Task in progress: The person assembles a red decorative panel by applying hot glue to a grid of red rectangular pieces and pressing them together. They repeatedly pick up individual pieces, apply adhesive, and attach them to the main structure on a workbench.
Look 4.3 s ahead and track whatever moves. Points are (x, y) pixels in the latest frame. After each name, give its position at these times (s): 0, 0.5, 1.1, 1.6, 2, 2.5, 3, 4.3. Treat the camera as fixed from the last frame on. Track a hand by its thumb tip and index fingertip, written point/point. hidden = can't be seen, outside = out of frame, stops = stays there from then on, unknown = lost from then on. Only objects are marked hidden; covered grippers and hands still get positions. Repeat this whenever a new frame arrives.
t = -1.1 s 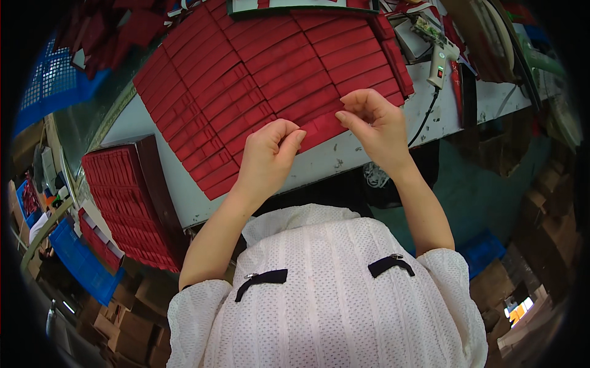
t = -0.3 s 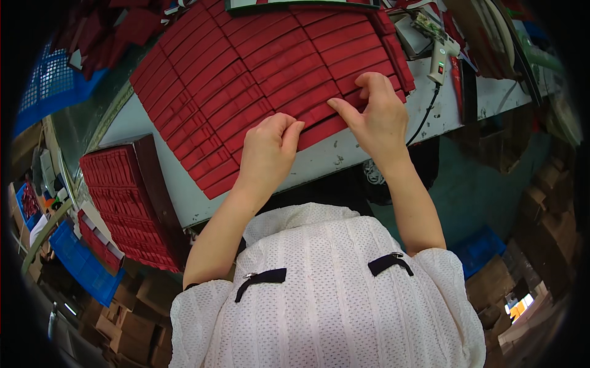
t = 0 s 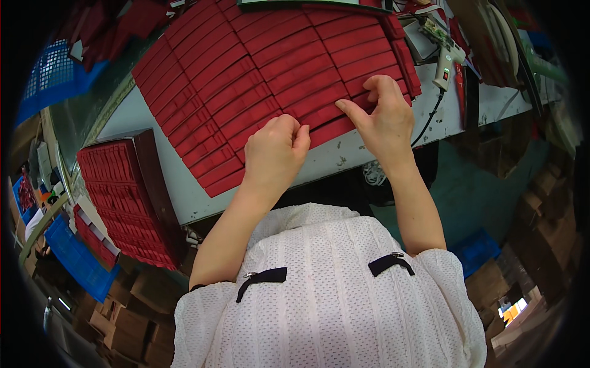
left hand: (305, 129)/(294, 134) (299, 135)/(306, 116) (351, 96)/(339, 47) unknown
right hand: (342, 104)/(368, 87) (341, 104)/(366, 89) (342, 100)/(363, 87) (419, 73)/(426, 67) (401, 61)/(396, 56) (388, 48)/(378, 21) (399, 46)/(397, 40) (442, 66)/(440, 68)

